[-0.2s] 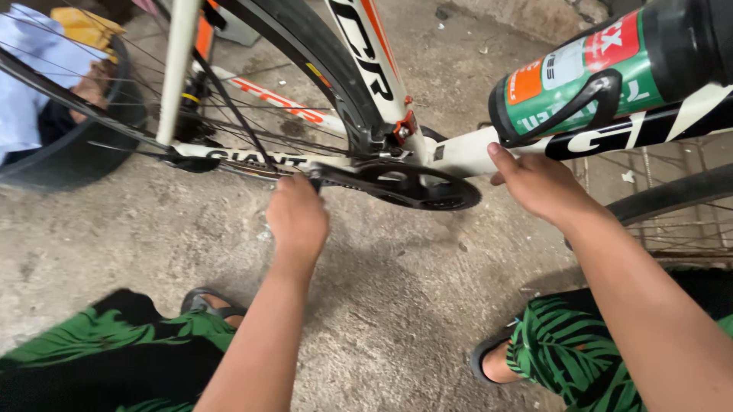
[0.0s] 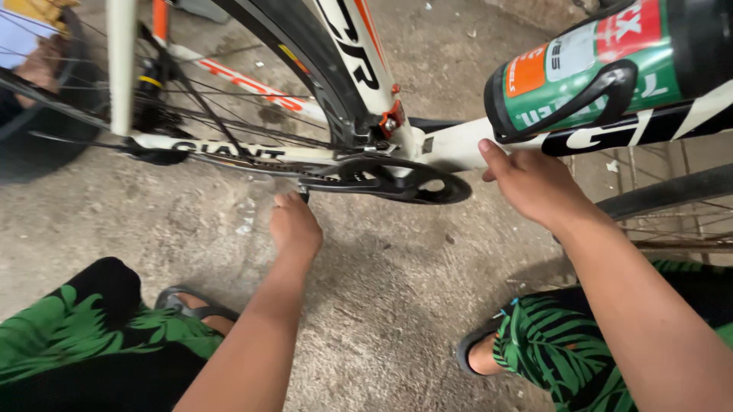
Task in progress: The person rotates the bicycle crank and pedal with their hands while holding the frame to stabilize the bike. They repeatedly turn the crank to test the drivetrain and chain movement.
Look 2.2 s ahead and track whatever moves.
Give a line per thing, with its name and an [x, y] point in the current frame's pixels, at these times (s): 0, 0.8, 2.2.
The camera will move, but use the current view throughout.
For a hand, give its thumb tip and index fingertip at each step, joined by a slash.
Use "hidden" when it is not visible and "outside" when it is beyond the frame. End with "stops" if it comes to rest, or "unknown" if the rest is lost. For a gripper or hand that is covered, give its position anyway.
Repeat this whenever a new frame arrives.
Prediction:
black bicycle crank with pedal: [353, 187] [431, 205] [361, 187]
left hand: [305, 217]/[291, 199] [468, 252]/[453, 236] [319, 217]/[306, 203]

